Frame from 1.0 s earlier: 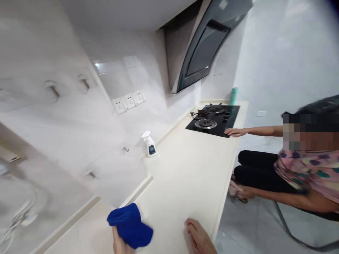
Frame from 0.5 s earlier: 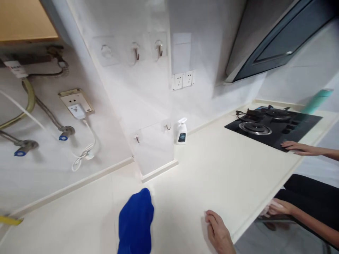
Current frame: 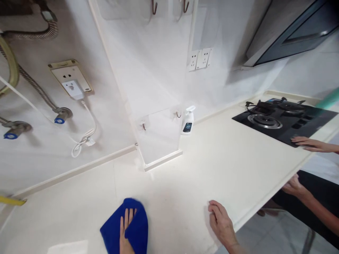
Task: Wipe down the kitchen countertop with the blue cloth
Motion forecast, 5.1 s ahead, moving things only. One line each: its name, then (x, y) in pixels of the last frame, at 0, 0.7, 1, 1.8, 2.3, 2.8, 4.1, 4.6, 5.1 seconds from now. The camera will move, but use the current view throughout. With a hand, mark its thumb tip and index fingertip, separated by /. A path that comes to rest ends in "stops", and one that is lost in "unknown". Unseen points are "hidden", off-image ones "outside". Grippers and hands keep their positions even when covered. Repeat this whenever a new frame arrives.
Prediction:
blue cloth: hidden (176, 195) (198, 209) (109, 215) outside outside (164, 208) (152, 232) outside
right hand: (213, 213)/(209, 210) (214, 213)/(208, 209) (218, 212)/(213, 209) (216, 216)/(215, 216) (217, 215)/(214, 216) (217, 216)/(213, 215) (222, 206)/(217, 202) (223, 205)/(217, 194) (222, 205)/(217, 195)

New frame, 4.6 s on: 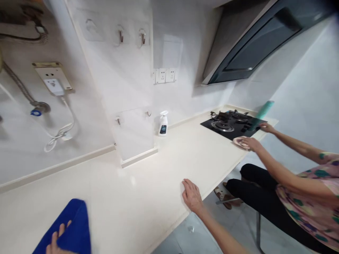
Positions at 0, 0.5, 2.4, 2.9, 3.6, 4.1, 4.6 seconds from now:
blue cloth: (123, 220) (104, 251) (110, 176) (108, 165) (115, 188) (159, 196) (161, 171)

